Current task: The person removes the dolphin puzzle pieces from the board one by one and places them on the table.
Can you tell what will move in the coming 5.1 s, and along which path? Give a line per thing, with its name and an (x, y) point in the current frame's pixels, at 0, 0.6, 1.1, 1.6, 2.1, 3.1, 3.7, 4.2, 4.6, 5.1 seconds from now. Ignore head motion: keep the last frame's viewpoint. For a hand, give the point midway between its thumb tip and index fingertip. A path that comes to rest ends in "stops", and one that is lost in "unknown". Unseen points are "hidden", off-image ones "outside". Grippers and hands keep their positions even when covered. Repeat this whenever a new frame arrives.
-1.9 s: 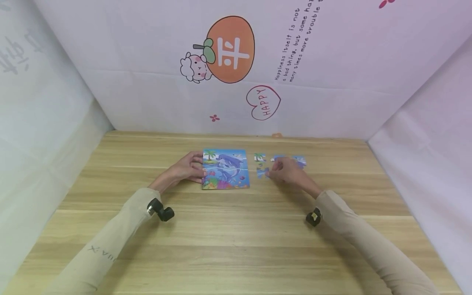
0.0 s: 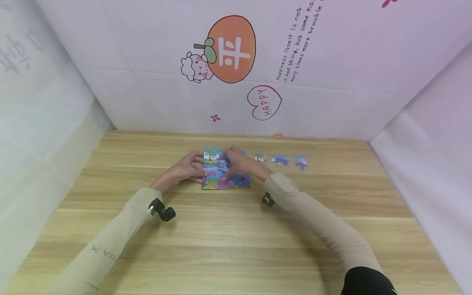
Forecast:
dolphin face puzzle piece: (224, 167) (224, 168) (226, 165) (232, 161) (250, 158) (281, 168) (288, 173) stops
right hand: (225, 168) (227, 171) (226, 167) (235, 157) (253, 155) (287, 161) (295, 167) (292, 171) (293, 172) (292, 166)

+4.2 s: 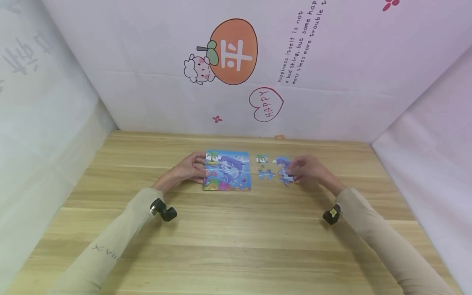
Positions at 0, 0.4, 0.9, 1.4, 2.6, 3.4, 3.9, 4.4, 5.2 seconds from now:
blue and purple edge puzzle piece: (243, 170) (243, 170) (243, 170) (243, 170) (243, 170) (241, 168) (242, 167) (256, 163) (300, 171)
right hand: (293, 172) (294, 173) (293, 168) (271, 164) (240, 172) (242, 172) (246, 168) (261, 159) (310, 166)

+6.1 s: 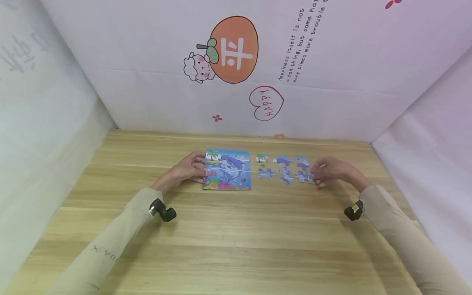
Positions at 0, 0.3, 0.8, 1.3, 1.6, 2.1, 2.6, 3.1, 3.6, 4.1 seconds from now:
green coral corner puzzle piece: (212, 183) (212, 183) (212, 183) (212, 183) (212, 183) (212, 183) (212, 183) (211, 181) (211, 179) (217, 174)
right hand: (316, 175) (317, 174) (316, 174) (275, 170) (239, 176) (217, 179) (218, 181) (216, 178) (215, 181) (222, 173)

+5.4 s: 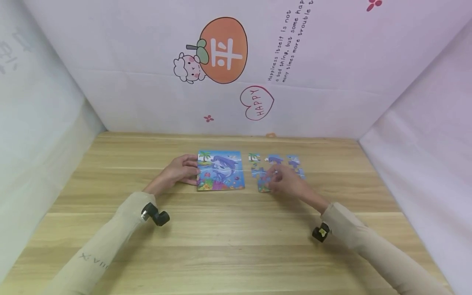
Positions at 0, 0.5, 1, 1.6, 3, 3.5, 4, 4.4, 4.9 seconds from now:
pink coral edge puzzle piece: (221, 184) (221, 184) (221, 184) (221, 184) (221, 184) (221, 182) (223, 181) (243, 178) (275, 184)
right hand: (272, 182) (267, 188) (267, 186) (244, 177) (225, 186) (226, 184) (230, 176) (248, 173) (283, 179)

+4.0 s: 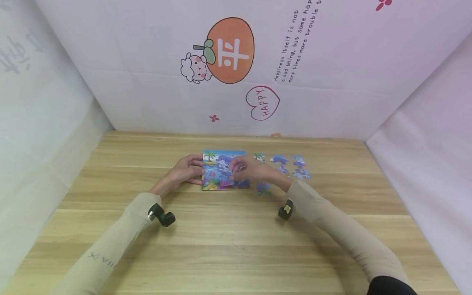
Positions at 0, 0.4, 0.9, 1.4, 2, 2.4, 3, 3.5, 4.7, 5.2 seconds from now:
pink coral edge puzzle piece: (228, 180) (248, 178) (280, 185) (287, 194) stops
blue corner puzzle piece: (242, 184) (242, 184) (242, 184) (242, 184) (242, 184) (242, 184) (242, 184) (242, 184) (250, 182) (297, 183)
right hand: (235, 176) (253, 173) (288, 179) (300, 192) (299, 193) (301, 186) (261, 176) (240, 183) (253, 179) (301, 177)

